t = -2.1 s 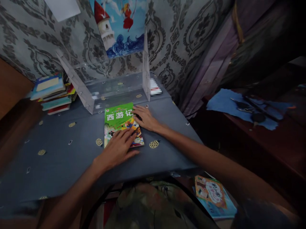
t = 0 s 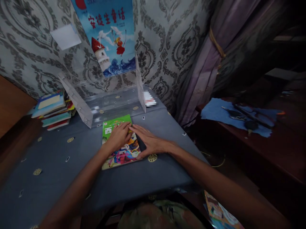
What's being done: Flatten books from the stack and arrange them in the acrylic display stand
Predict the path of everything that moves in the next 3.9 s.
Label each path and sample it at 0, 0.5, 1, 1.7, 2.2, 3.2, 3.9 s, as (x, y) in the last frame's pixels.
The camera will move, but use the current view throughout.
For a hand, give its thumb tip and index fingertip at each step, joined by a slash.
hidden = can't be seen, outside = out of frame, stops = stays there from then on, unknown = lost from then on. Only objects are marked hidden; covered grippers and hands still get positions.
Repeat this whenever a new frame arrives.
left hand: (131, 131)/(132, 126) (132, 124)/(131, 118) (128, 122)/(130, 119) (110, 131)/(110, 126) stops
right hand: (136, 160)/(128, 127) (137, 161)/(126, 135) (138, 162)/(127, 136) (134, 154)/(126, 133) (125, 129)/(126, 119) (126, 134)/(126, 124) (123, 163)/(123, 138)

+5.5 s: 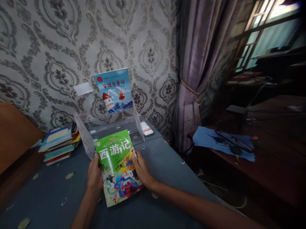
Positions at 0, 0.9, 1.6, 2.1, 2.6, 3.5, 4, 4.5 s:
green Journey to the West book: (119, 167) (118, 165) (109, 166) (114, 163) (115, 159) (115, 122) (113, 128) (102, 94)
right hand: (132, 154)/(129, 153) (135, 165)/(129, 149) (136, 155)/(131, 148) (138, 148)/(135, 153) (136, 146)/(135, 153) (136, 116)/(136, 122) (134, 123)/(133, 128) (124, 92)/(123, 97)

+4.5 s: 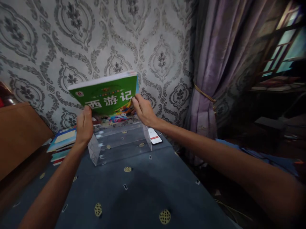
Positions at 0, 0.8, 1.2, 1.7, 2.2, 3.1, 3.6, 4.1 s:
green Journey to the West book: (109, 101) (122, 102) (120, 102) (116, 112) (122, 108) (127, 110) stops
right hand: (132, 98)/(131, 104) (138, 98)/(135, 101) (138, 100)/(136, 104) (136, 109)/(134, 112) (138, 103)/(137, 107) (140, 110)/(139, 106) (140, 107)/(140, 105) (141, 106)/(141, 109)

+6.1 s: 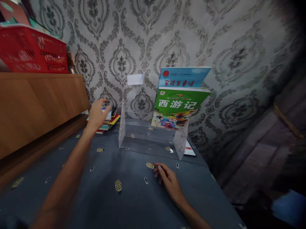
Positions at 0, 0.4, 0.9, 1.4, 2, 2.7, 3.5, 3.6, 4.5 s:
dark blue book with carp cover: (106, 113) (101, 113) (101, 127) (120, 153) (151, 196) (153, 196) (134, 194) (135, 193) (139, 195)
left hand: (112, 109)/(108, 102) (103, 116)/(104, 116) (99, 136)/(99, 136) unknown
right hand: (157, 166)/(152, 167) (158, 165)/(152, 168) (157, 165)/(152, 168) (157, 166)/(151, 167) (146, 191)/(141, 189) (147, 189)/(147, 173) outside outside (179, 172)/(171, 170)

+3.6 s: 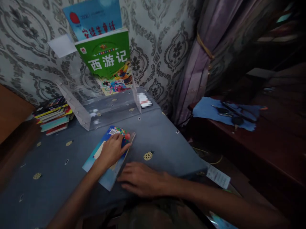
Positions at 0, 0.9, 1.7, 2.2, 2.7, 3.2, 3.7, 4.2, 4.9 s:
right hand: (123, 185)/(119, 185) (136, 123)/(132, 124) (136, 124)/(132, 126) (135, 126)/(131, 129) (134, 126)/(132, 131) (135, 127)/(133, 132) (135, 126)/(133, 131) (135, 127)/(132, 131) (132, 135)/(135, 139)

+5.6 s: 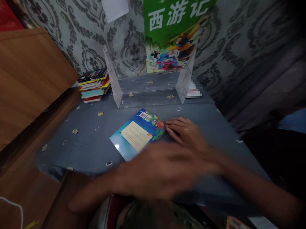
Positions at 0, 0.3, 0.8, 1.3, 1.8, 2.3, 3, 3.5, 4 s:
dark blue book with carp cover: (138, 134) (140, 138) (141, 155) (143, 174) (140, 181) (136, 132) (159, 135) stops
right hand: (167, 128)/(162, 128) (165, 131)/(160, 128) (171, 182)/(170, 155) (184, 189)/(179, 178) (190, 197)/(179, 183) (174, 116)/(172, 117) (183, 140)/(193, 151) (178, 149)/(187, 155) (178, 136)/(188, 145)

